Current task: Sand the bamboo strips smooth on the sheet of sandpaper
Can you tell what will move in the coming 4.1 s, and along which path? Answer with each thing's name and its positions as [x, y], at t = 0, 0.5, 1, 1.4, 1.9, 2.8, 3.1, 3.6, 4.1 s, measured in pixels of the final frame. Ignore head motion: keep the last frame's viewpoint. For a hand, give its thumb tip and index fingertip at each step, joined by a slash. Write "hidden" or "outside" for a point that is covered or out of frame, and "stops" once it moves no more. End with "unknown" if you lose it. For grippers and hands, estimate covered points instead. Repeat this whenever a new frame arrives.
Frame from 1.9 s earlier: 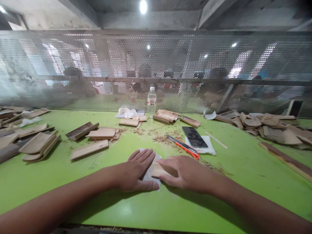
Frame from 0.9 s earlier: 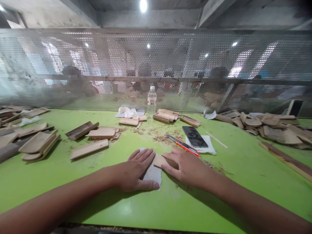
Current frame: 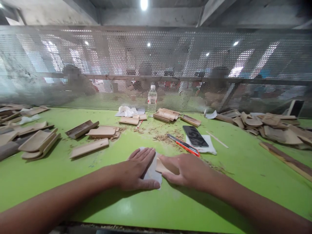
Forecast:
curved bamboo strip: [165, 167] [169, 159] [166, 158] [167, 159] [165, 162] [165, 165] stops
left hand: [162, 189]/[155, 152] [162, 189]/[156, 153] [160, 179]/[158, 152] [154, 158]/[153, 161] [154, 161]/[153, 168] [154, 162]/[155, 165] stops
right hand: [165, 174]/[160, 160] [166, 167]/[162, 154] [163, 163]/[162, 149] [162, 164]/[161, 153] [161, 168]/[158, 157] [161, 171]/[159, 162] [162, 171]/[159, 164] [162, 171]/[159, 164] [163, 170]/[160, 169]

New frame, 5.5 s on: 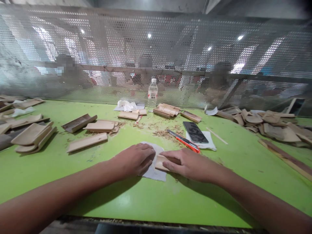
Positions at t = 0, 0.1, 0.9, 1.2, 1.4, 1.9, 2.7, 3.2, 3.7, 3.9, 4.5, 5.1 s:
curved bamboo strip: [165, 163] [165, 163] [165, 163] [165, 163] [164, 163] [165, 163] [166, 161] [168, 154] [170, 146] [168, 155] [165, 162] [169, 154]
left hand: [152, 161]/[155, 160] [152, 161]/[155, 160] [152, 161]/[155, 160] [155, 164]/[155, 160] [156, 173]/[156, 158] [157, 184]/[157, 157] [154, 171]/[154, 161] [157, 176]/[153, 162] [157, 174]/[154, 162] stops
right hand: [164, 165]/[158, 160] [164, 165]/[158, 159] [164, 164]/[158, 158] [163, 164]/[158, 159] [164, 164]/[158, 158] [164, 164]/[159, 159] [164, 159]/[166, 161] [167, 156]/[163, 152] [168, 143]/[167, 134] [165, 165]/[163, 142] [166, 159]/[160, 154] [170, 156]/[158, 150]

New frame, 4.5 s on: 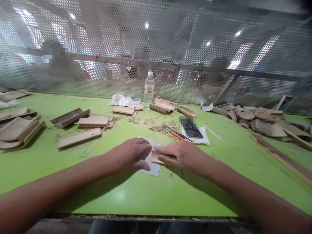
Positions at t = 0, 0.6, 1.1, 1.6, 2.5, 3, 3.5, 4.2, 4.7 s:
curved bamboo strip: [161, 157] [164, 149] [168, 144] [164, 151] [165, 153] [162, 154] [161, 149] [161, 148] [163, 144]
left hand: [152, 168]/[151, 156] [150, 168]/[155, 151] [151, 165]/[152, 145] [150, 167]/[154, 149] [148, 168]/[153, 150] [154, 161]/[151, 153] [151, 145]/[144, 154] [146, 144]/[146, 148] [150, 140]/[145, 145]
right hand: [162, 154]/[156, 149] [165, 151]/[154, 145] [169, 150]/[161, 137] [164, 156]/[164, 160] [162, 155]/[174, 161] [160, 154]/[172, 162] [162, 155]/[168, 159] [160, 151]/[152, 145] [166, 166]/[151, 132]

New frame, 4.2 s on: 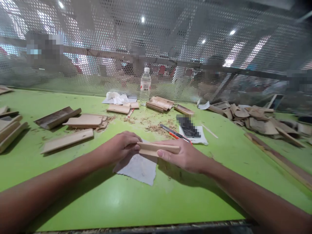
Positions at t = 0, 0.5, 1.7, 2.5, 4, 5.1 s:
curved bamboo strip: [158, 150] [161, 147] [161, 153] [158, 156] [171, 127] [170, 132]
sheet of sandpaper: [138, 166] [138, 166] [138, 166] [138, 166] [132, 113] [142, 149]
left hand: [142, 146]/[142, 151] [146, 143]/[141, 147] [148, 148]/[149, 150] [149, 179]/[154, 149] [128, 121]/[127, 114] [140, 156]/[136, 153]
right hand: [157, 154]/[148, 147] [164, 173]/[147, 133] [162, 177]/[144, 141] [157, 159]/[153, 148] [168, 129]/[171, 119] [167, 132]/[166, 127]

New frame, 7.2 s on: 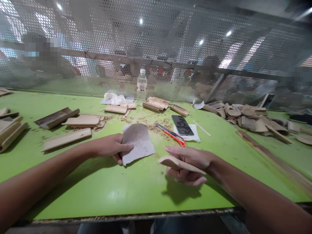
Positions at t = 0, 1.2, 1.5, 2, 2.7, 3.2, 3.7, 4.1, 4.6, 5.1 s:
curved bamboo strip: [181, 165] [161, 141] [157, 140] [150, 145] [154, 149] [151, 151] [154, 151] [152, 151] [150, 154] [150, 153]
sheet of sandpaper: [137, 143] [137, 159] stops
left hand: [141, 147]/[128, 157] [137, 141]/[118, 152] [151, 161]/[140, 165] [143, 141]/[129, 154] [135, 169]/[141, 140] [145, 167]/[145, 141] [143, 170]/[149, 141] [141, 176]/[147, 143] [140, 181]/[146, 144] [141, 180]/[145, 143]
right hand: [159, 147]/[184, 173] [160, 131]/[158, 134] [160, 132]/[159, 131] [153, 155]/[148, 130] [153, 154]/[151, 143] [152, 155]/[149, 144] [153, 157]/[151, 145] [152, 159]/[148, 147] [150, 164]/[148, 154] [149, 165]/[146, 154]

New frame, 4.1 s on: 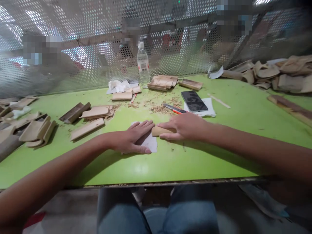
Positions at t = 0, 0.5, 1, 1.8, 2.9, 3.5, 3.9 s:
curved bamboo strip: [161, 132] [159, 135] [159, 134] [160, 146] [160, 137] [164, 135] [165, 130]
right hand: [161, 139]/[157, 128] [159, 143]/[157, 135] [159, 145]/[155, 136] [160, 144]/[156, 135] [156, 133]/[174, 146] [164, 139]/[167, 141] [165, 132]/[164, 135]

